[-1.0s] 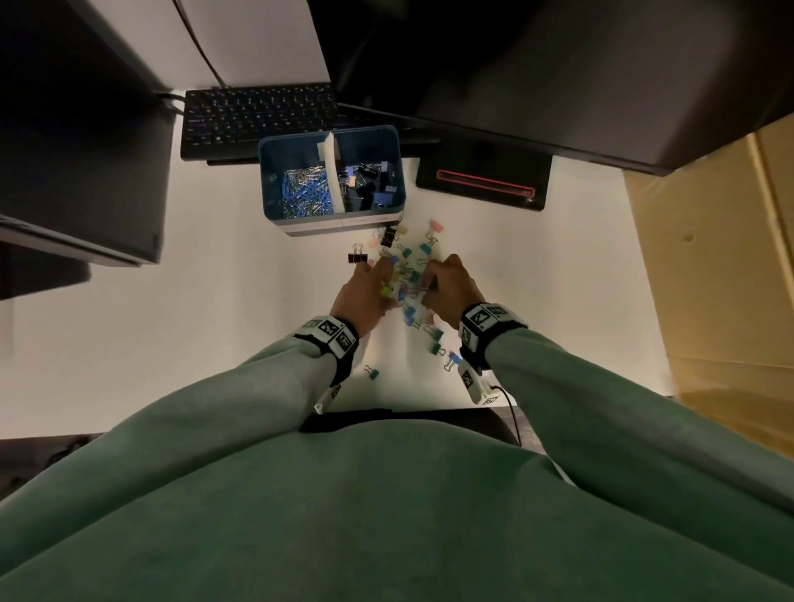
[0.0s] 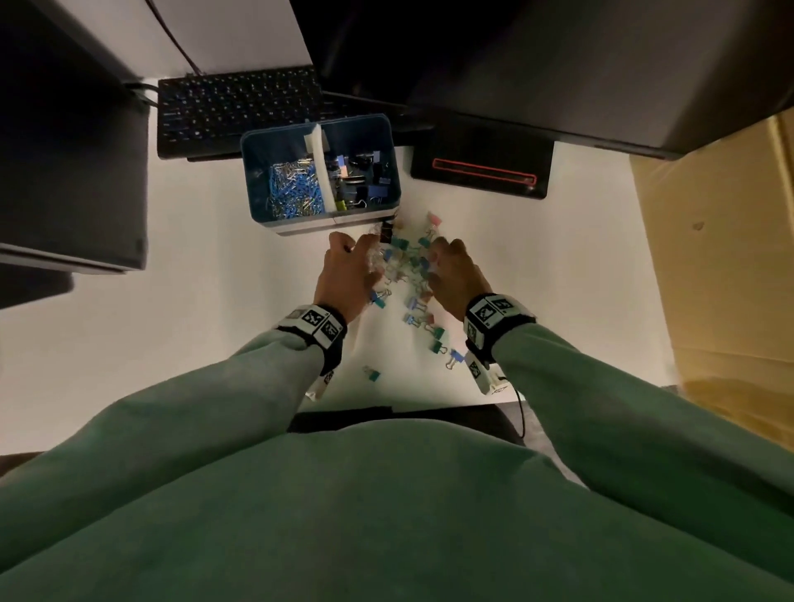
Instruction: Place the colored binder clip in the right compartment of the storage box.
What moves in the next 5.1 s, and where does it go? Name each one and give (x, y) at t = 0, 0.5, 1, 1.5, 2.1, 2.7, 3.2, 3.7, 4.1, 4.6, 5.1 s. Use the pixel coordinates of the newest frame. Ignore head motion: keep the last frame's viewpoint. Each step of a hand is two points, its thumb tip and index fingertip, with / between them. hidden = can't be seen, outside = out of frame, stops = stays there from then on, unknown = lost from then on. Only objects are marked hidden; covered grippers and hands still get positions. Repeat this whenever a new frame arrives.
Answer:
black binder clip: (349, 247) (346, 263) (353, 170) hidden hidden hidden hidden hidden hidden hidden hidden
black binder clip: (386, 231) (386, 231) (386, 231) (374, 219) (358, 204) hidden hidden hidden hidden hidden hidden
bunch of colored binder clips: (404, 264) (397, 286) (397, 286) (397, 286) (397, 286) (397, 286) (409, 280) (357, 165) (354, 183) stops
left hand: (376, 275)/(372, 244) (361, 271)/(356, 262) (355, 183)/(352, 161) (395, 277)/(393, 229) (372, 210)/(377, 200) (394, 311)/(385, 259) (393, 278)/(396, 269) (360, 182)/(358, 154) (398, 301)/(397, 254) (396, 288)/(397, 275) (391, 286)/(394, 278)
right hand: (431, 276)/(429, 258) (412, 273)/(402, 254) (397, 183)/(395, 181) (422, 284)/(421, 212) (430, 268)/(432, 261) (396, 252)/(404, 209) (426, 282)/(422, 272) (368, 164)/(364, 155) (429, 304)/(438, 230) (427, 290)/(428, 281) (364, 179)/(361, 171)

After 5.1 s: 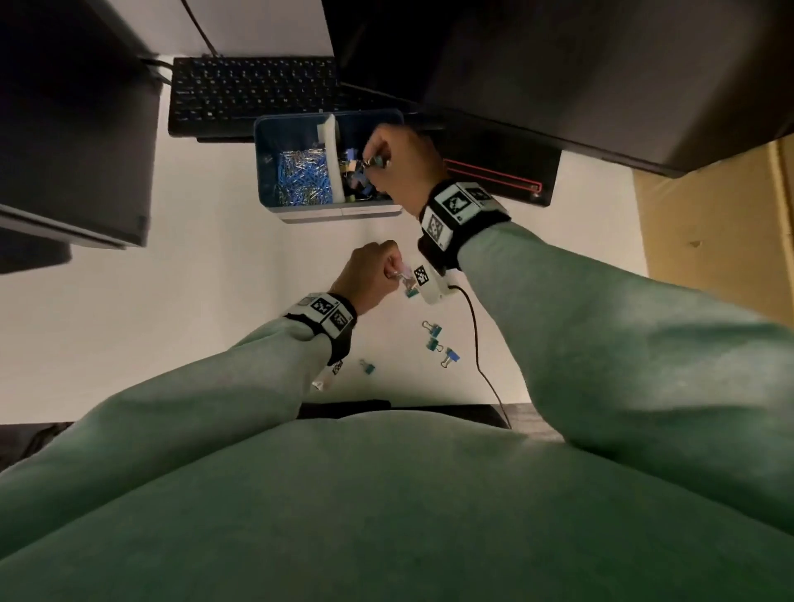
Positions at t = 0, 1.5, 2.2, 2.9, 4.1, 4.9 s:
left hand: (392, 280)/(397, 273) (397, 258)/(395, 254) (422, 289)/(414, 275) (389, 361)/(382, 348) (432, 359)/(438, 323) (398, 247)/(402, 243)
right hand: (375, 172)/(373, 163) (376, 170)/(375, 160) (445, 258)/(449, 253) (448, 281)/(449, 265) (455, 357)/(455, 327) (433, 259)/(442, 259)

